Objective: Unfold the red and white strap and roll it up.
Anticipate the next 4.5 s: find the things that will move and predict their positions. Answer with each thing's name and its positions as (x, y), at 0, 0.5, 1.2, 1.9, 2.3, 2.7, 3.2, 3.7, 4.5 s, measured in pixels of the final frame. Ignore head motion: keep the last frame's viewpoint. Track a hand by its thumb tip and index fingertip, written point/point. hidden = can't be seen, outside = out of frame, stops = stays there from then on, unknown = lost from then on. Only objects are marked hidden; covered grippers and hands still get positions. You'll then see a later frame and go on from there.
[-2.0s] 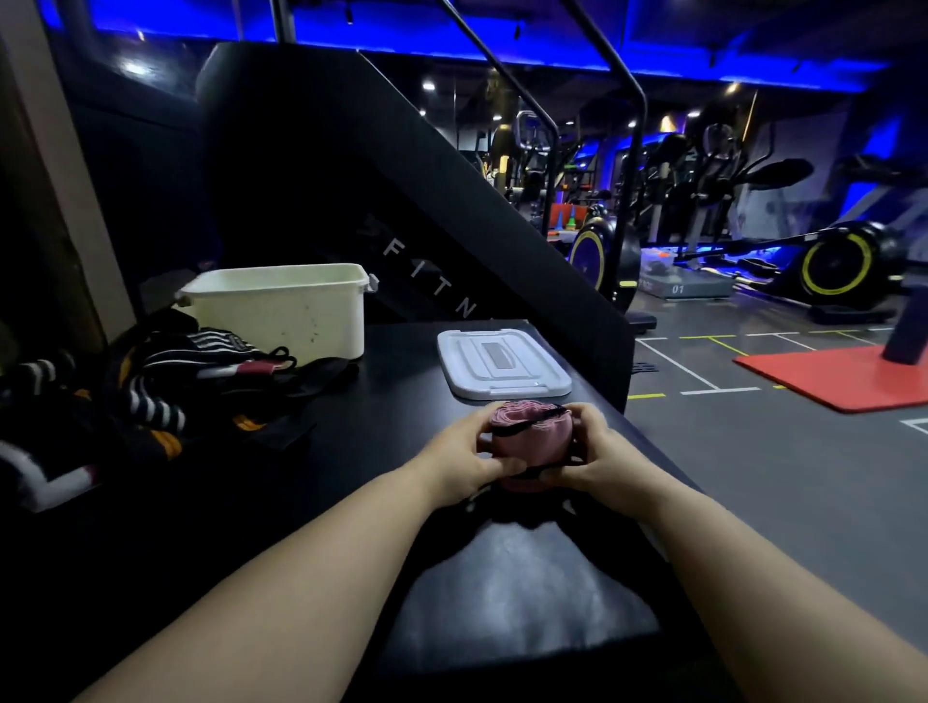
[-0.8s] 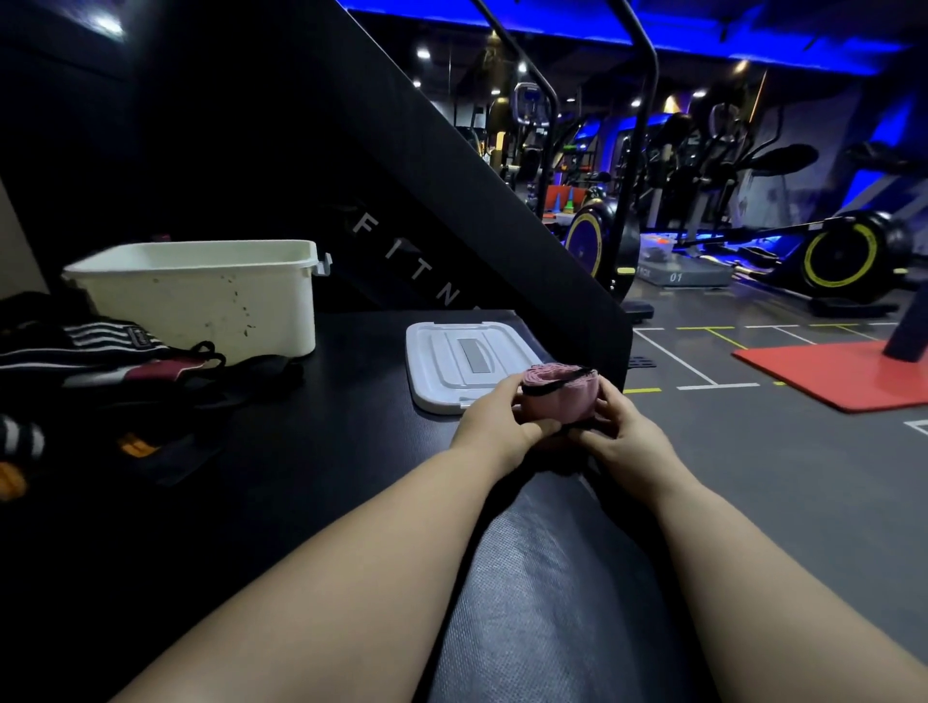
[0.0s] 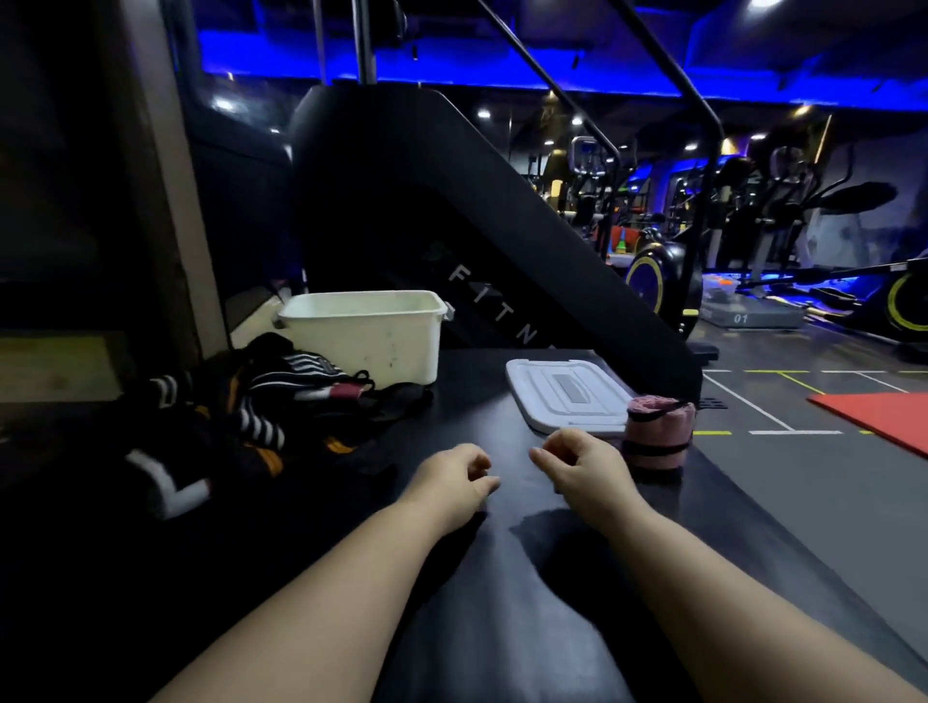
red and white strap: (334, 391) (334, 391) (317, 391) (313, 385) (356, 364) (364, 397) (345, 426) (341, 429) (346, 403)
bunch of black straps with white and orange stripes: (290, 403) (290, 403) (292, 375) (293, 377) (299, 377) (310, 380) (315, 389) (315, 387) (304, 375)
left hand: (496, 477)/(488, 465) (327, 420)/(323, 416) (284, 374)/(280, 356) (260, 375)/(263, 377) (261, 373)/(262, 375) (274, 384)/(281, 375) (262, 397)/(289, 397) (293, 394)/(306, 385) (295, 414)/(293, 370)
right hand: (528, 453)/(543, 464) (381, 435)/(388, 448) (315, 392)/(327, 381) (329, 389)/(324, 389) (384, 355)/(381, 366) (374, 361)/(396, 392) (339, 407)/(363, 385) (326, 416)/(360, 398) (354, 397)/(367, 403)

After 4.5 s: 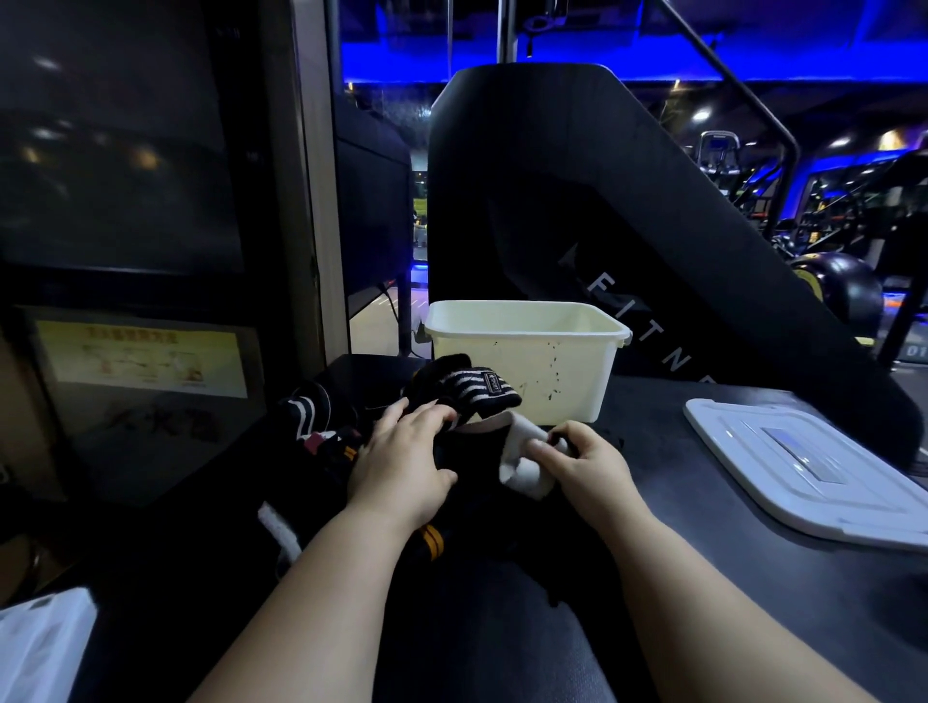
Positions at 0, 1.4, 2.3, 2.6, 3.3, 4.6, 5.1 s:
red and white strap: (515, 452) (512, 479) (513, 452) (542, 433) (700, 520) outside outside
bunch of black straps with white and orange stripes: (457, 406) (448, 405) (444, 403) (446, 409) (469, 445) (480, 459) (480, 459)
left hand: (455, 462)/(453, 403) (451, 448)/(479, 404) (489, 478)/(453, 402) (489, 483)/(450, 413) (556, 506)/(559, 447) outside (523, 696)/outside
right hand: (528, 446)/(544, 456) (494, 475)/(515, 472) (532, 431)/(543, 460) (567, 407)/(570, 433) (773, 507)/(782, 543) outside (689, 614)/(692, 668)

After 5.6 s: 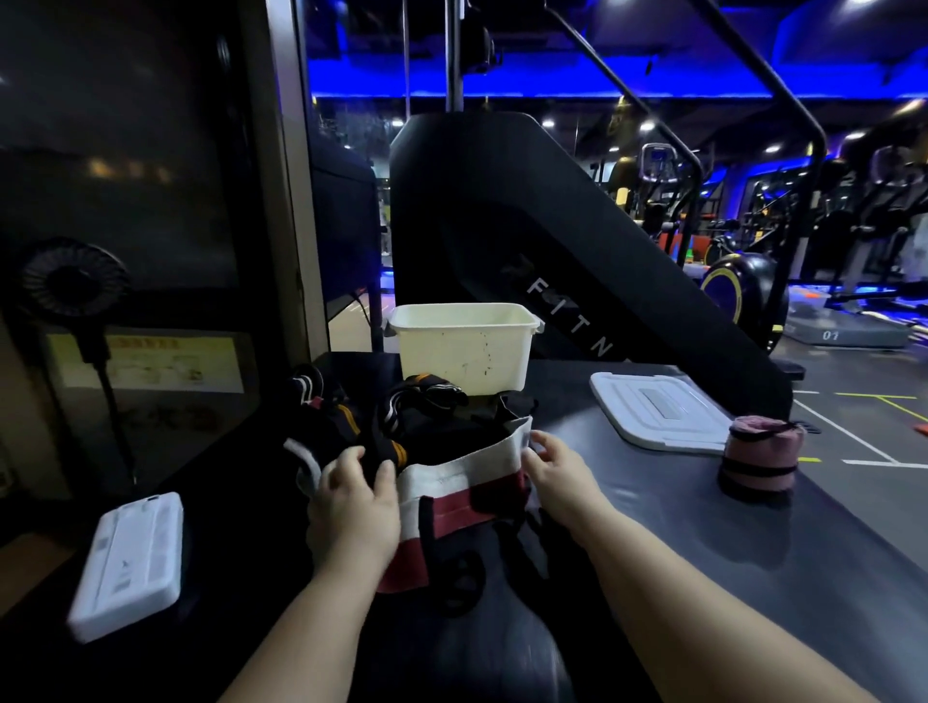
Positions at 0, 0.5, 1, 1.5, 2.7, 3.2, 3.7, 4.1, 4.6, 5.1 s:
red and white strap: (447, 503) (484, 463) (487, 460) (485, 492) (636, 610) (663, 628) (665, 631) (656, 639) (584, 632) (544, 625)
left hand: (381, 455)/(357, 448) (484, 442)/(464, 438) (472, 452)/(462, 462) (457, 498)/(486, 467) (645, 574)/(589, 536) (666, 595)/(628, 533) (667, 598)/(627, 537) (649, 585)/(616, 557) (567, 606)/(575, 577) (504, 604)/(508, 548)
right hand: (526, 453)/(515, 446) (514, 454)/(504, 440) (518, 448)/(511, 456) (524, 434)/(539, 479) (743, 582)/(742, 541) (790, 606)/(787, 581) (828, 614)/(792, 554) (674, 597)/(663, 569) (641, 605)/(629, 578) (615, 638)/(601, 564)

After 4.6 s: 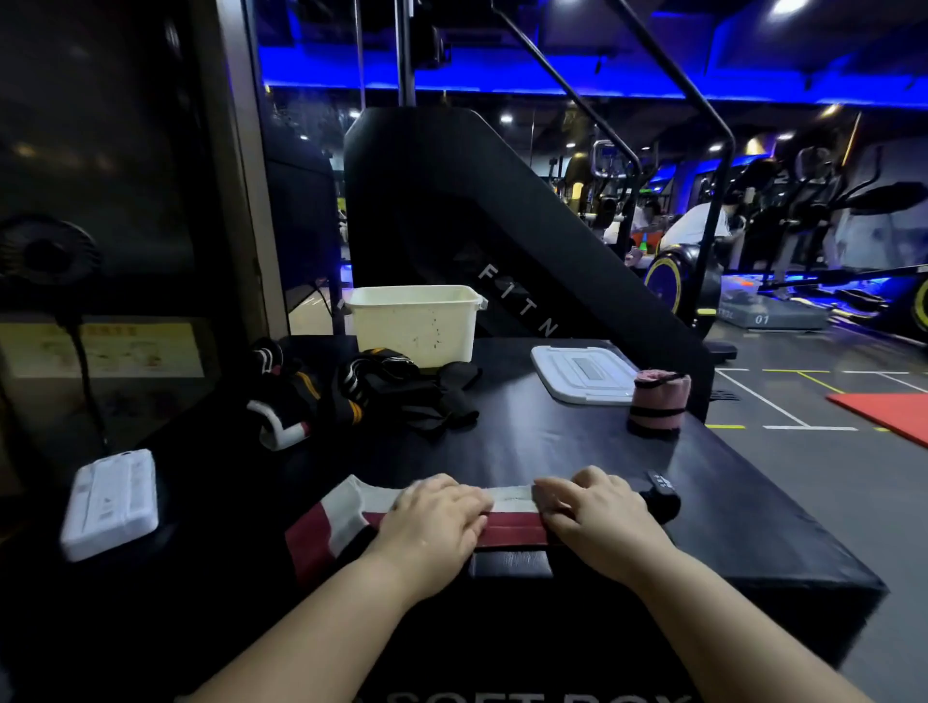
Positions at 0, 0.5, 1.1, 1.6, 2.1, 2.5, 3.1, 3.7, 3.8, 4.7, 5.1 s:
red and white strap: (493, 517) (459, 515) (424, 520) (422, 518) (474, 521) (483, 519) (480, 520) (263, 427) stops
red and white strap: (278, 420) (278, 420) (278, 420) (278, 420) (278, 420) (278, 420) (278, 420) (278, 420) (259, 409) (281, 399) (282, 394)
bunch of black straps with white and orange stripes: (399, 388) (399, 388) (399, 388) (399, 388) (399, 388) (399, 388) (399, 388) (399, 388) (399, 388) (389, 375) (389, 373)
left hand: (485, 508)/(495, 490) (437, 512)/(443, 475) (388, 512)/(382, 472) (404, 502)/(383, 467) (480, 513)/(467, 473) (481, 515)/(470, 475) (482, 515)/(465, 473) (338, 418)/(329, 406) (302, 417)/(283, 403) (264, 393)/(259, 403) (262, 383)/(258, 396)
right hand: (544, 505)/(537, 489) (517, 521)/(517, 481) (512, 519)/(520, 488) (526, 524)/(539, 497) (534, 523)/(537, 481) (537, 529)/(544, 486) (546, 525)/(543, 479) (455, 447)/(456, 430) (421, 441)/(424, 424) (307, 395)/(314, 371) (319, 374)/(334, 351)

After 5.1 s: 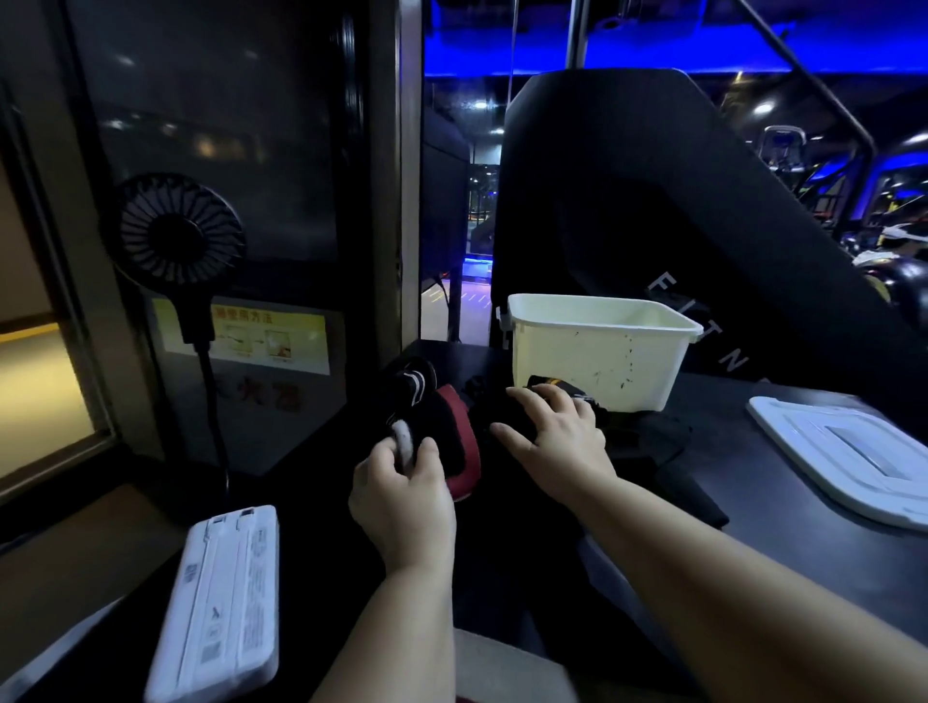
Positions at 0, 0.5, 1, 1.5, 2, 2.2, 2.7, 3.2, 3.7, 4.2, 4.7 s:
red and white strap: (439, 442) (455, 439) (459, 451) (480, 457) (491, 464) (499, 464) (532, 507) (601, 523) (654, 549) (647, 553) (663, 557)
bunch of black straps with white and orange stripes: (580, 428) (586, 427) (572, 433) (545, 416) (533, 404) (538, 420) stops
black strap with white stripes: (413, 386) (413, 386) (413, 386) (403, 401) (397, 408) (396, 409) (394, 404) (389, 416) (345, 432) stops
left hand: (424, 434)/(418, 451) (429, 424)/(426, 436) (429, 430)/(393, 420) (470, 422)/(442, 434) (500, 440)/(479, 455) (511, 446)/(488, 452) (442, 455)/(421, 431) (472, 473)/(473, 460) (511, 494)/(501, 473) (511, 497)/(507, 469) (522, 496)/(540, 489)
right hand: (493, 424)/(509, 389) (515, 425)/(535, 398) (573, 450)/(614, 414) (520, 438)/(551, 403) (540, 400)/(556, 378) (500, 406)/(506, 426) (574, 487)/(554, 459) (690, 493)/(619, 455) (778, 520)/(755, 485) (759, 663)/(727, 538) (749, 666)/(793, 502)

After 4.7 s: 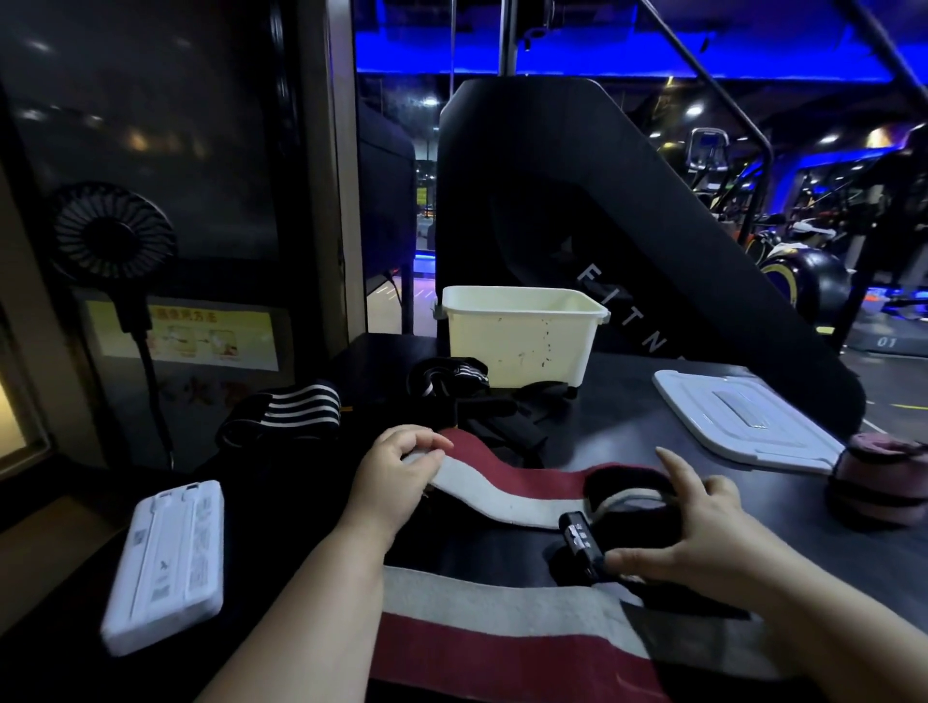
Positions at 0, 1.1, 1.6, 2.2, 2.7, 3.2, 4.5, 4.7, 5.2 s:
red and white strap: (555, 496) (573, 487) (578, 493) (587, 494) (610, 499) (625, 557) (597, 567) (587, 577) (646, 595)
left hand: (439, 455)/(453, 447) (456, 442)/(452, 446) (427, 431)/(429, 424) (424, 440)/(415, 448) (414, 445)/(408, 461) (417, 485)/(418, 467) (731, 612)/(699, 558) (707, 595)/(698, 561) (637, 580)/(613, 532)
right hand: (603, 562)/(651, 443) (684, 524)/(670, 463) (739, 526)/(721, 510) (802, 540)/(733, 549) (833, 554)/(839, 522) (851, 589)/(859, 523) (865, 590)/(878, 485) (765, 661)/(731, 533) (795, 694)/(716, 564)

